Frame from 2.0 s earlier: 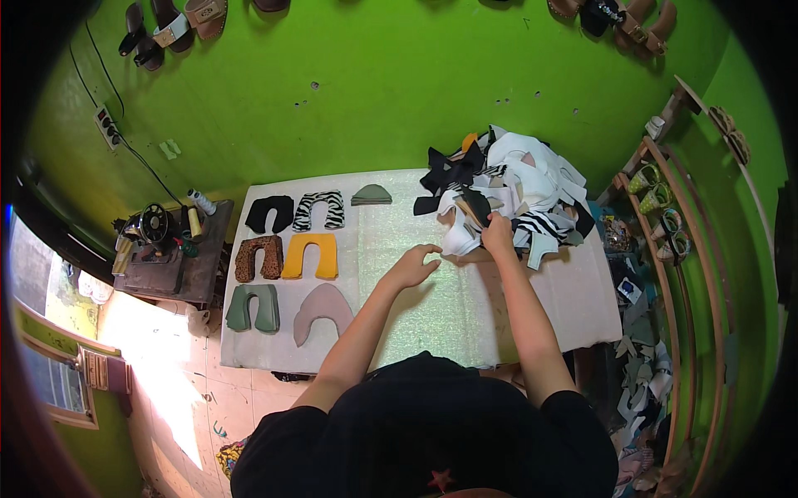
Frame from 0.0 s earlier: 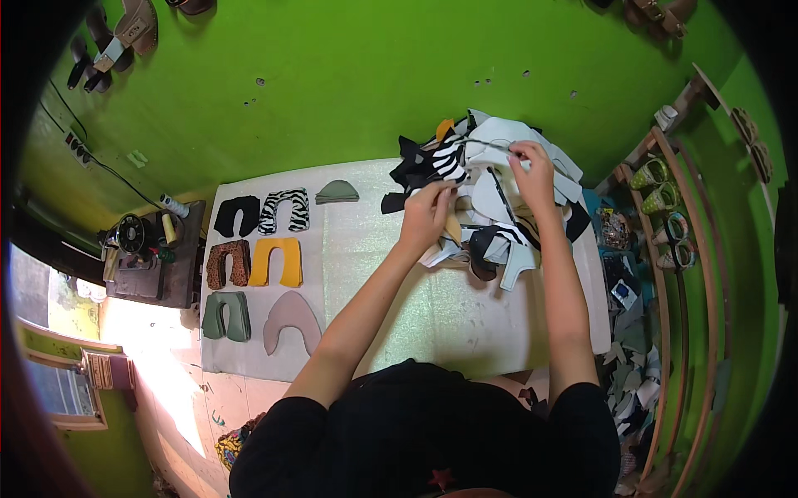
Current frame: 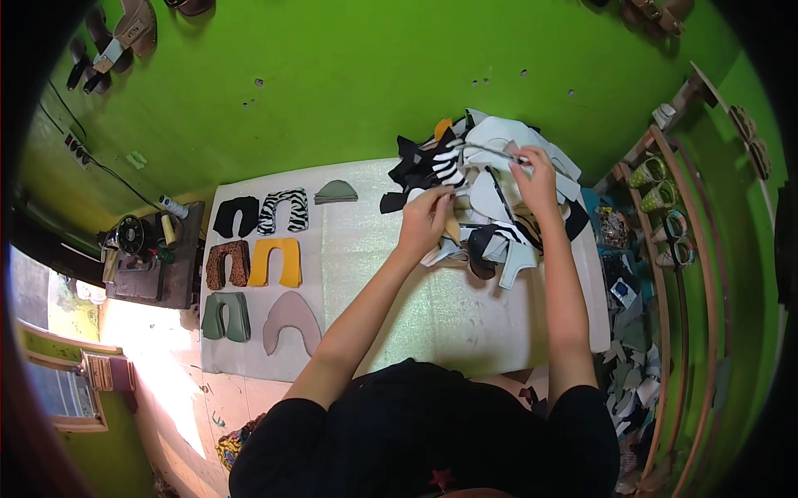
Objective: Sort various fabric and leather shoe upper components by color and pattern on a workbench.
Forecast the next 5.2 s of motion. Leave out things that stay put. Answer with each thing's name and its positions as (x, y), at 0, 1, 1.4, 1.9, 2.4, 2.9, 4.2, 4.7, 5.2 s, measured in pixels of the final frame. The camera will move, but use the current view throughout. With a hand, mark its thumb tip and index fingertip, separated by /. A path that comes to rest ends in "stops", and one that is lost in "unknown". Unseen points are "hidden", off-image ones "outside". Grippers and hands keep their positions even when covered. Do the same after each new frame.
zebra-striped U-shaped piece: (446, 159) (452, 217) (448, 221) (447, 223) (434, 243) (427, 230) (365, 258) (311, 283) (270, 272)
zebra-striped U-shaped piece: hidden (514, 219) (516, 218) (585, 183) (482, 226) (450, 212) (378, 234) (325, 265) (283, 259)
left hand: (445, 197)/(451, 191) (436, 238)/(423, 222) (437, 240)/(424, 219) (434, 246)/(436, 221) (433, 241)/(435, 217) (417, 218)/(431, 216) (354, 252)/(372, 238) (315, 270)/(327, 268) (277, 265)/(291, 257)
right hand: (517, 162)/(518, 157) (556, 213)/(557, 206) (546, 233)/(552, 230) (595, 169)/(595, 167) (474, 195)/(464, 188) (454, 191)/(456, 190) (404, 205)/(404, 214) (342, 232)/(363, 239) (303, 268)/(312, 235)

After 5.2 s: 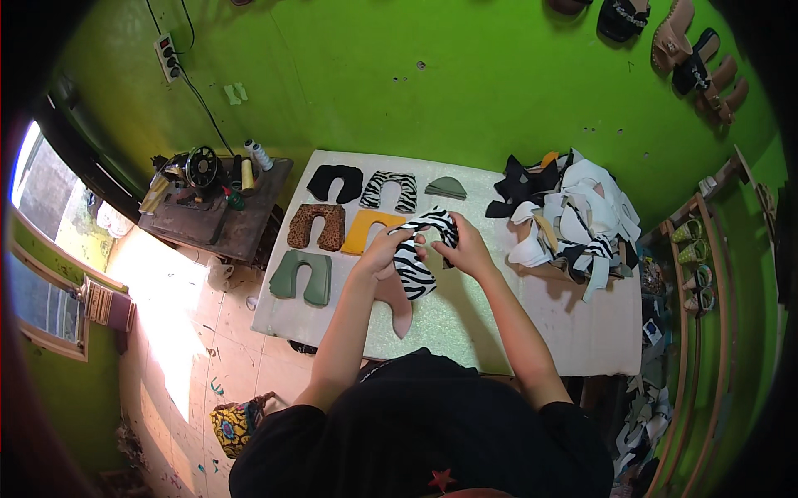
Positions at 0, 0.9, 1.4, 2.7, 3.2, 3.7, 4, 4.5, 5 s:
zebra-striped U-shaped piece: (418, 233) (378, 182) (392, 176) stops
zebra-striped U-shaped piece: (423, 227) (379, 179) (392, 174) stops
black U-shaped piece: (499, 209) (499, 209) (499, 209) (499, 209) (499, 209) (524, 196) (510, 191) (495, 211) (490, 208)
left hand: (411, 231)/(425, 228) (362, 207)/(357, 195) (376, 189)/(374, 172) (472, 237)/(472, 222) (536, 216)/(533, 202) (525, 190)/(517, 188) (511, 175)/(501, 173) (495, 211)/(495, 217) (498, 221)/(484, 202)
right hand: (435, 241)/(450, 213) (403, 204)/(410, 200) (414, 195)/(421, 186) (488, 225)/(492, 217) (549, 230)/(551, 222) (549, 198)/(551, 191) (534, 184)/(539, 178) (530, 190)/(538, 188) (564, 170)/(564, 175)

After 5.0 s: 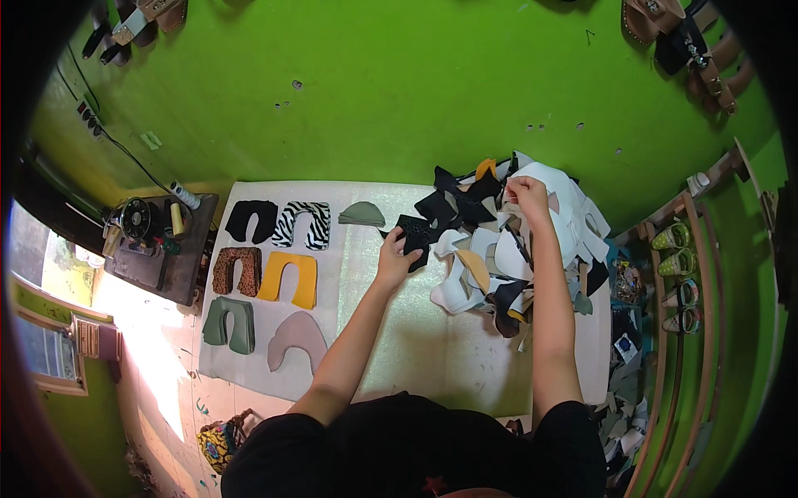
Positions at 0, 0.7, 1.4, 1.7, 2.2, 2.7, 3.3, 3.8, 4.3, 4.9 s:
black U-shaped piece: (413, 237) (420, 244) (431, 257) (424, 286) (383, 312) (361, 327) (340, 324) (336, 303) (347, 319) (333, 345)
black U-shaped piece: hidden (481, 193) (497, 187) (439, 249) (396, 293) (369, 313) (352, 300) (366, 289) (356, 305) (337, 334)
left hand: (421, 252)/(406, 228) (413, 240)/(415, 238) (426, 257)/(420, 230) (410, 257)/(429, 259) (383, 283)/(391, 283) (362, 312)/(370, 306) (318, 276)/(355, 264) (300, 281)/(359, 281) (346, 306)/(354, 297) (316, 333)/(335, 326)
right hand: (507, 181)/(506, 188) (482, 190)/(484, 189) (518, 187)/(503, 186) (452, 243)/(451, 245) (381, 335)/(388, 330) (387, 310)/(392, 291) (349, 332)/(351, 326) (379, 286)/(383, 289) (361, 308)/(372, 302) (336, 342)/(349, 332)

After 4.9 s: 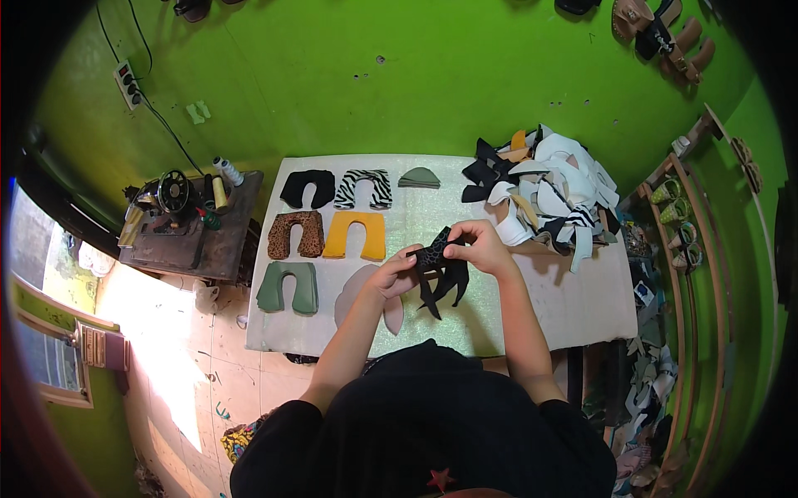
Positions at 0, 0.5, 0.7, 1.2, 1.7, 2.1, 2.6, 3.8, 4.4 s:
black U-shaped piece: (435, 261) (427, 267) (423, 266) (425, 259) (418, 247) (411, 242) (411, 238) (372, 236) (337, 217)
black U-shaped piece: (436, 253) (435, 257) (429, 256) (428, 251) (419, 245) (412, 239) (412, 234) (372, 234) (337, 214)
left hand: (414, 257)/(428, 252) (412, 262)/(421, 264) (406, 261)/(414, 266) (413, 262)/(424, 262) (400, 248)/(401, 249) (386, 251)/(388, 243) (388, 245)/(387, 238) (354, 247)/(356, 242) (324, 239)/(324, 233)
right hand: (441, 254)/(449, 247) (446, 239)/(449, 243) (442, 239)/(444, 241) (436, 239)/(437, 241) (441, 242)/(446, 245) (435, 246)/(438, 240) (438, 235)/(444, 232) (398, 231)/(410, 232) (356, 214)/(372, 213)

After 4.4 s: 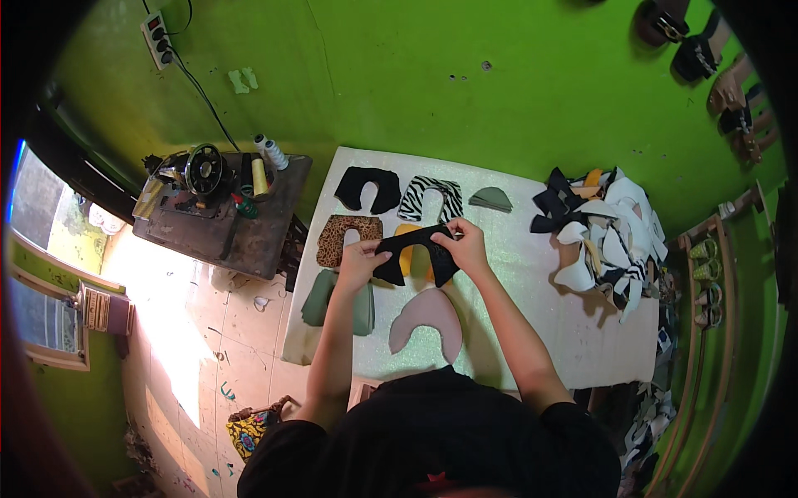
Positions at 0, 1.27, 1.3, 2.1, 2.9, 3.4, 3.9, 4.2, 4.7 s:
black U-shaped piece: (415, 240) (372, 180) stops
black U-shaped piece: (416, 238) (372, 177) stops
yellow half-moon piece: (594, 254) (594, 254) (594, 254) (594, 254) (579, 240) (585, 233) (558, 224) (546, 228) (558, 231)
left hand: (388, 256)/(388, 248) (367, 203)/(369, 189) (367, 204)/(369, 190) (460, 229)/(457, 207) (564, 269)/(563, 249) (578, 239)/(569, 235) (558, 229)/(553, 228) (545, 230)/(542, 226) (550, 237)/(550, 224)
right hand: (432, 236)/(448, 236) (383, 209)/(387, 196) (382, 213)/(386, 197) (467, 254)/(478, 235) (575, 247)/(583, 235) (590, 227)/(590, 227) (580, 190)/(581, 184) (580, 199)/(580, 190) (601, 201)/(607, 197)

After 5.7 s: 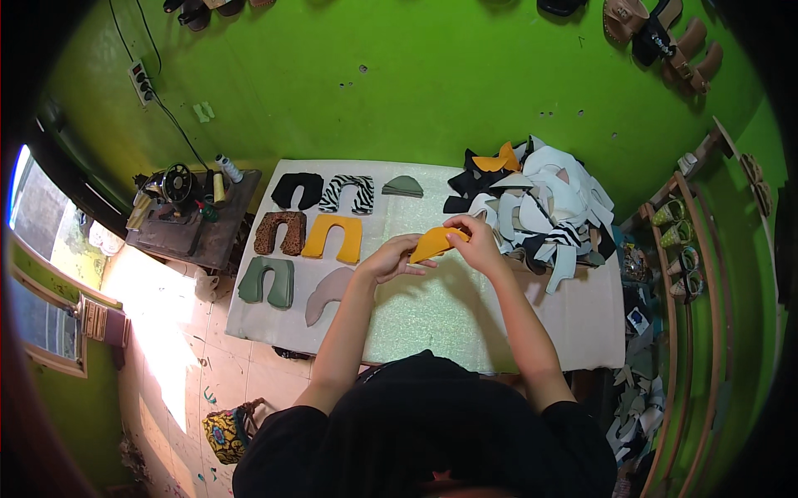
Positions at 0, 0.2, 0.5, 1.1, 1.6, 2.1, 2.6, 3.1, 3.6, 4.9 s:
yellow half-moon piece: (435, 243) (427, 244) (421, 241) (407, 229) (402, 209) stops
yellow half-moon piece: (490, 163) (490, 163) (490, 163) (490, 163) (490, 163) (490, 163) (490, 163) (490, 163) (484, 165) (474, 160)
left hand: (417, 240)/(433, 239) (414, 245)/(428, 239) (411, 251)/(422, 239) (397, 235)/(403, 231) (390, 217)/(391, 208) (395, 226)/(395, 211) (411, 242)/(411, 224) (455, 211)/(453, 192) (478, 185)/(477, 165) (475, 164)/(473, 162)
right hand: (450, 236)/(448, 226) (440, 240)/(441, 231) (432, 241)/(435, 231) (424, 235)/(426, 235) (419, 216)/(424, 216) (418, 220)/(423, 218) (435, 185)/(444, 183) (501, 168)/(504, 158) (499, 167)/(497, 164) (488, 162)/(490, 163)

